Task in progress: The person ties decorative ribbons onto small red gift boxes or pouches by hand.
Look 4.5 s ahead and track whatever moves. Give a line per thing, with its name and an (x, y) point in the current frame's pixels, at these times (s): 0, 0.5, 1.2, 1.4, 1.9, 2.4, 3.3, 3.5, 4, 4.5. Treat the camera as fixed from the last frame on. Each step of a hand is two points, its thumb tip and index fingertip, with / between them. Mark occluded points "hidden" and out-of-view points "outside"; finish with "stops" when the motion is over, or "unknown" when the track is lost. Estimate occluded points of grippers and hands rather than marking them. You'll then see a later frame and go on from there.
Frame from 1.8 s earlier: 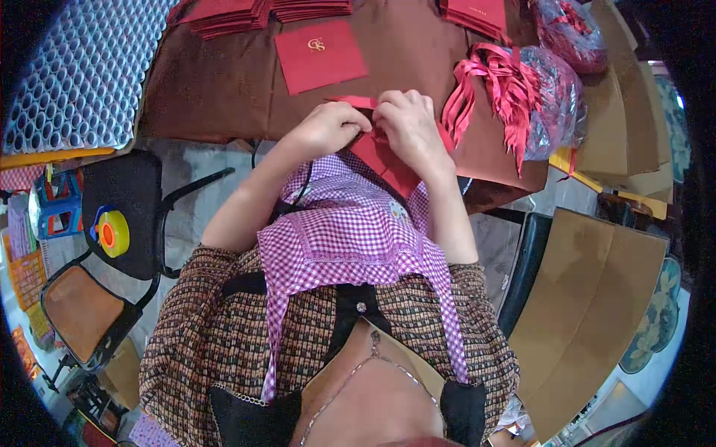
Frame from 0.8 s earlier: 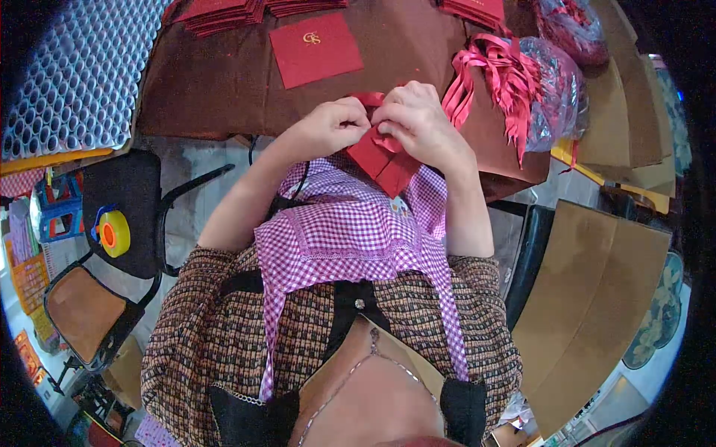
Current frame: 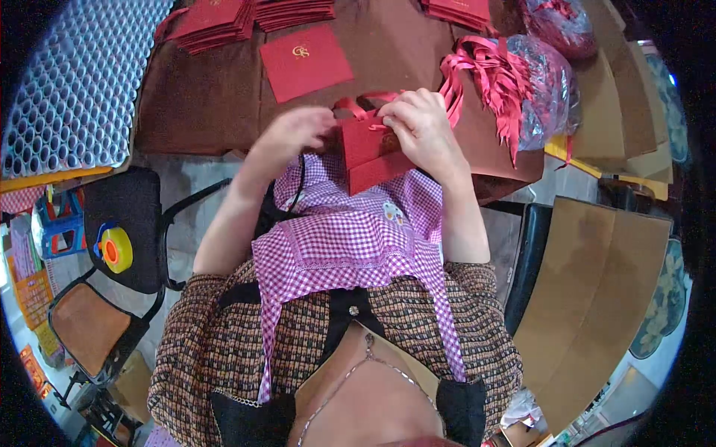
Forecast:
red paper gift bag with gold logo: (377, 153) (377, 155) (354, 111) (355, 132) (352, 133) (356, 135) (360, 142) (360, 142) (357, 142) (353, 152)
red satin ribbon: (364, 107) (375, 126) (335, 79) (303, 75) (313, 84) (321, 87) (330, 88) stops
red satin ribbon: hidden hidden hidden hidden hidden (450, 86) (426, 76) (426, 76) (425, 75) (421, 83)
left hand: (316, 122)/(328, 113) (349, 135)/(362, 131) (316, 93)/(323, 81) (318, 100)/(311, 87) (324, 105)/(324, 97) (333, 113)/(335, 102) (344, 115)/(344, 105) stops
right hand: (391, 122)/(386, 115) (402, 104)/(403, 109) (372, 155)/(377, 117) (379, 148)/(371, 129) (448, 128)/(435, 116) (440, 120)/(443, 113) (369, 110)/(371, 106) (369, 111)/(374, 110) (366, 111)/(375, 113) (361, 113)/(368, 116)

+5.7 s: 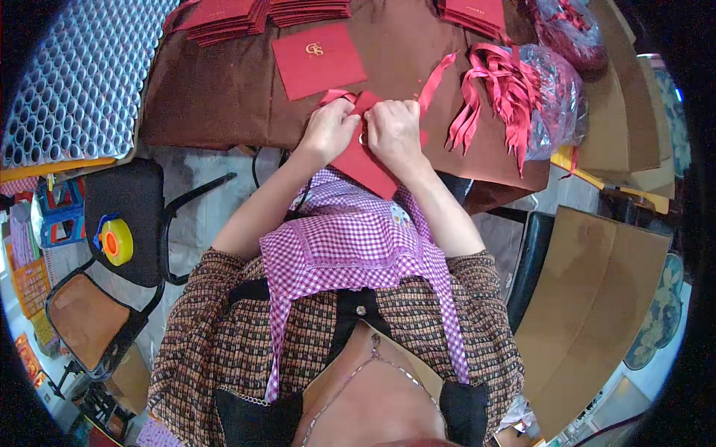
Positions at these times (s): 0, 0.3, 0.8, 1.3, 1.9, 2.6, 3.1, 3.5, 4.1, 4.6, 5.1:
red paper gift bag with gold logo: (365, 159) (364, 161) (372, 156) (384, 155) (390, 162) (396, 167) (394, 170) (401, 171) (406, 165) (398, 150) (396, 148)
red satin ribbon: (337, 96) (337, 98) (342, 97) (356, 99) (358, 106) (352, 106) (359, 110) (378, 103) (364, 110) (385, 88) (382, 84)
red satin ribbon: (428, 92) (428, 92) (423, 94) (435, 81) (433, 84) (434, 88) (432, 91) (370, 123) (405, 134) (420, 128) (424, 121)
left hand: (354, 117)/(349, 110) (355, 118)/(350, 115) (362, 120)/(359, 114) (367, 125)/(369, 117) (377, 128)/(381, 118) (378, 132)/(383, 117) (378, 137)/(377, 133) (314, 101)/(316, 101) (373, 161)/(364, 154) (372, 134)/(364, 128) (363, 123)/(364, 119)
right hand: (369, 116)/(376, 119) (367, 117)/(374, 120) (370, 115)/(379, 123) (396, 117)/(382, 107) (394, 120)/(388, 117) (394, 127)/(392, 122) (391, 131)/(388, 128) (406, 129)/(403, 126) (419, 96)/(419, 81) (441, 89)/(454, 93) (449, 90)/(451, 82)

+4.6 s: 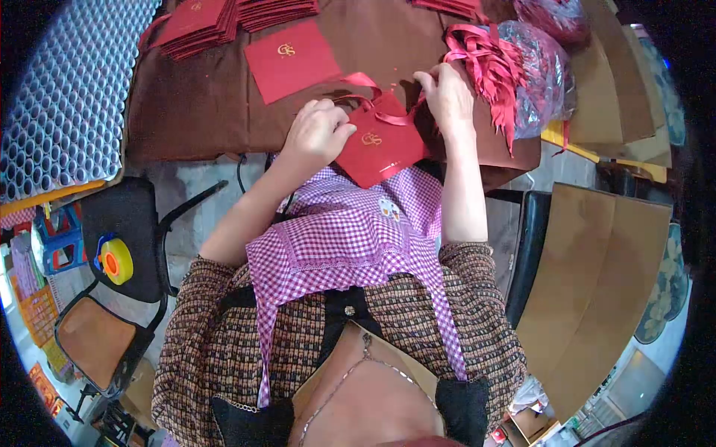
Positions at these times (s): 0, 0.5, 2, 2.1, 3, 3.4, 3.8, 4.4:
red paper gift bag with gold logo: (378, 142) (377, 140) (375, 135) (376, 135) (383, 121) (381, 122) (377, 121) (370, 145)
red satin ribbon: (358, 80) (356, 77) (346, 80) (347, 79) (346, 70) (343, 74) (333, 76) (350, 71)
red satin ribbon: (401, 117) (400, 110) (372, 108) (371, 107) (373, 102) (370, 103) (365, 103) (353, 119)
left hand: (350, 128)/(341, 123) (340, 118)/(342, 114) (334, 128)/(344, 117) (331, 126)/(340, 113) (340, 118)/(348, 107) (333, 131)/(332, 115) (330, 131)/(328, 126) (340, 133)/(338, 127)
right hand: (418, 75)/(432, 77) (423, 74)/(424, 66) (349, 135)/(356, 132) (348, 135)/(355, 134) (351, 125)/(359, 131) (348, 124)/(358, 130) (343, 127)/(351, 134) (368, 116)/(358, 102)

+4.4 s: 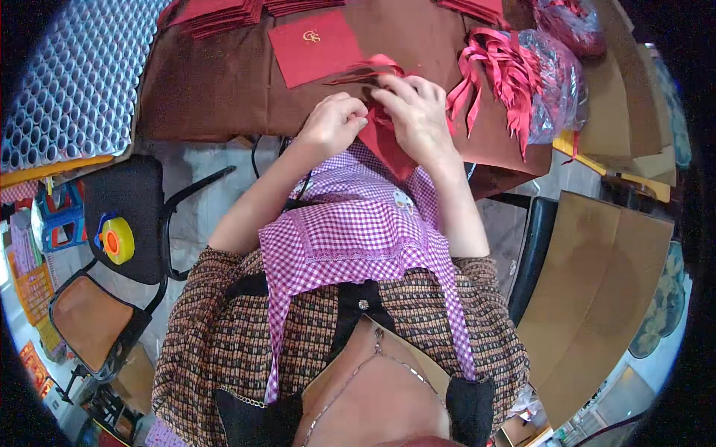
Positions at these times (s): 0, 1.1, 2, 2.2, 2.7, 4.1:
red paper gift bag with gold logo: (392, 136) (401, 150) (384, 117) (390, 118) (436, 57) outside
red satin ribbon: (378, 61) (411, 80) (384, 53) (407, 62) hidden hidden
red satin ribbon: (377, 110) (367, 112) (363, 79) (381, 80) (428, 27) hidden
left hand: (362, 122)/(360, 116) (328, 83)/(334, 85) (349, 89)/(361, 82) (361, 85)/(371, 80) (361, 43)/(388, 57) (313, 38)/(296, 19)
right hand: (393, 107)/(384, 93) (409, 131)/(406, 126) (417, 149)/(421, 102) (421, 157)/(406, 117) (483, 94)/(460, 62) (478, 62)/(469, 39)

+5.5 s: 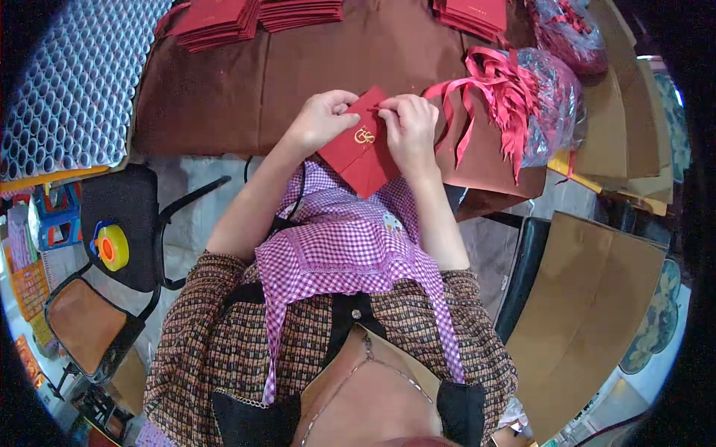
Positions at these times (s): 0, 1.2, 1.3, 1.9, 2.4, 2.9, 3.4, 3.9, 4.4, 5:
red paper gift bag with gold logo: (365, 145) (366, 151) (370, 153) (368, 165) (371, 161) (375, 160) (375, 163) (371, 149) (375, 133) (377, 133)
red satin ribbon: (441, 88) (440, 92) (440, 91) (442, 90) (366, 115) (405, 107) (406, 109) (396, 111) (382, 107) (382, 108)
left hand: (358, 118)/(361, 104) (358, 119)/(364, 101) (359, 120)/(366, 105) (362, 129)/(371, 126) (310, 96)/(312, 92) (342, 143)/(334, 131) (331, 155)/(335, 141) (326, 144)/(328, 135) (334, 136)/(338, 127) (337, 139)/(338, 127)
right hand: (383, 112)/(386, 108) (377, 110)/(385, 110) (380, 108)/(384, 101) (387, 117)/(381, 113) (390, 113)/(383, 108) (431, 86)/(443, 97) (439, 76)/(439, 72) (457, 87)/(446, 74) (358, 141)/(362, 136) (353, 143)/(363, 145)

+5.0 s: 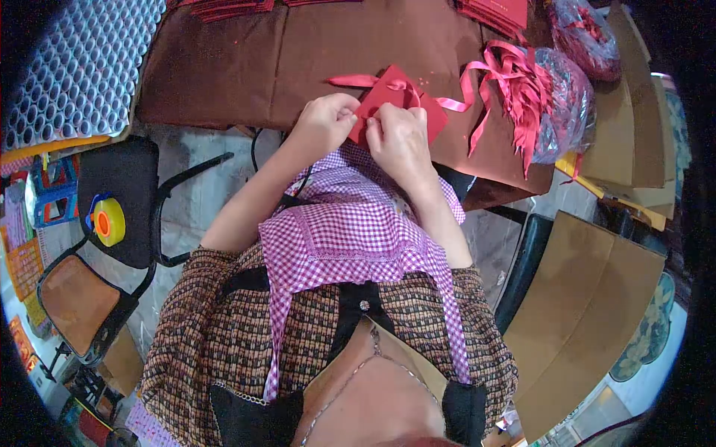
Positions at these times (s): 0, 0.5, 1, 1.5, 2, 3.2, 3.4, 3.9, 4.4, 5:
red paper gift bag with gold logo: (396, 113) (400, 111) (390, 124) (391, 152) (394, 163) (378, 135) (370, 101) (372, 101) (398, 97) (390, 94)
red satin ribbon: (403, 88) (397, 90) (375, 88) (375, 101) (365, 122) (375, 91) (362, 56) (298, 60) (363, 42) (365, 30)
red satin ribbon: (462, 101) (462, 101) (462, 101) (462, 101) (462, 101) (462, 101) (462, 101) (447, 88) (456, 125) (456, 125)
left hand: (353, 116)/(354, 104) (356, 118)/(360, 107) (355, 119)/(358, 106) (360, 141)/(370, 133) (309, 76)/(318, 76) (361, 110)/(375, 96) (348, 82)/(363, 61) (333, 74)/(329, 73) (347, 76)/(340, 69) (369, 72)/(357, 67)
right hand: (370, 121)/(380, 123) (375, 119)/(381, 119) (387, 106)/(386, 99) (388, 125)/(384, 122) (406, 141)/(401, 140) (450, 96)/(458, 84) (386, 166)/(391, 109) (397, 127)/(390, 111) (471, 74)/(476, 69) (465, 59)/(478, 72)

